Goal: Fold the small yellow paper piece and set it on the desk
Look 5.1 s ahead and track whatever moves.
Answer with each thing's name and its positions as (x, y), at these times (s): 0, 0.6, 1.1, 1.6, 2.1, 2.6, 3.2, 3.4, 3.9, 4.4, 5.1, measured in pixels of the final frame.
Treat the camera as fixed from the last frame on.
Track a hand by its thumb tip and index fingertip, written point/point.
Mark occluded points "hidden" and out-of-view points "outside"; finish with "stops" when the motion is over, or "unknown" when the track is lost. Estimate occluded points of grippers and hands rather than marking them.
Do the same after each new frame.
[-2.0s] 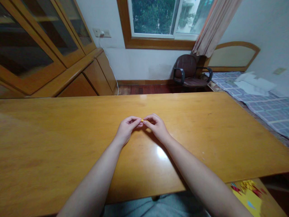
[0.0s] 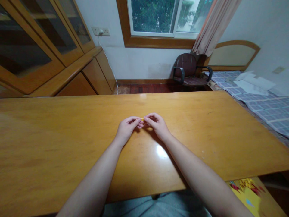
left hand: (142, 120)/(142, 120) (141, 120)/(141, 120) (142, 121)/(141, 123) (143, 122)/(142, 123) (143, 122)/(142, 124) (144, 123)/(142, 125) (143, 123)/(141, 124) (144, 123)/(141, 124) stops

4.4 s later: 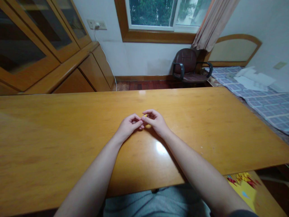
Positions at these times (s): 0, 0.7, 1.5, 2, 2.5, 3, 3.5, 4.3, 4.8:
left hand: (145, 121)/(141, 122) (144, 121)/(142, 123) (143, 119)/(141, 120) (142, 118)/(142, 120) (139, 116)/(139, 119) (139, 116)/(139, 118) (140, 115)/(139, 118) (137, 115)/(139, 119) (140, 117)/(140, 119)

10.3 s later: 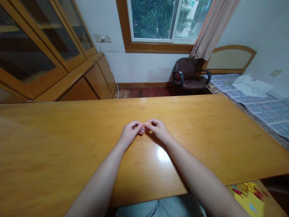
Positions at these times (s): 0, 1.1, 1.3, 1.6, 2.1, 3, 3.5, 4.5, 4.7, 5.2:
left hand: (144, 125)/(143, 127) (144, 125)/(144, 128) (144, 125)/(144, 128) (144, 125)/(144, 128) (144, 126)/(144, 129) (143, 126)/(143, 130) (144, 128)/(143, 132) (145, 129)/(145, 133) (145, 128)/(145, 133) (146, 125)/(145, 129)
right hand: (145, 125)/(145, 127) (145, 124)/(145, 126) (145, 124)/(146, 126) (145, 124)/(146, 126) (145, 125)/(146, 127) (145, 125)/(146, 127) (147, 123)/(147, 124) (146, 125)/(147, 123) (145, 125)/(147, 123) (146, 122)/(148, 121)

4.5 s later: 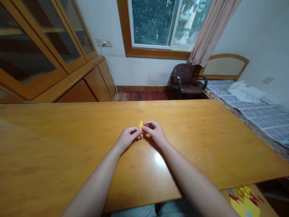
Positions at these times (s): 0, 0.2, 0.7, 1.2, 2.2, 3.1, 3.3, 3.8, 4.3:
left hand: (141, 132)/(141, 136) (141, 131)/(142, 136) (142, 128)/(142, 132) (142, 126)/(139, 122) (141, 125)/(138, 124) (140, 127)/(137, 126) (140, 127)/(138, 127) stops

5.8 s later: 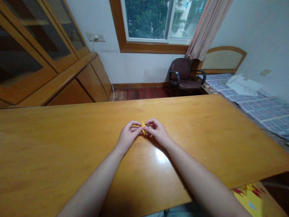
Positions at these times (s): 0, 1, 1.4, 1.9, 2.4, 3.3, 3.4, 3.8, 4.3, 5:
left hand: (144, 128)/(140, 126) (144, 127)/(142, 128) (143, 127)/(141, 128) (144, 127)/(142, 128) (144, 128)/(141, 127) (145, 130)/(142, 131) (144, 129)/(141, 129) stops

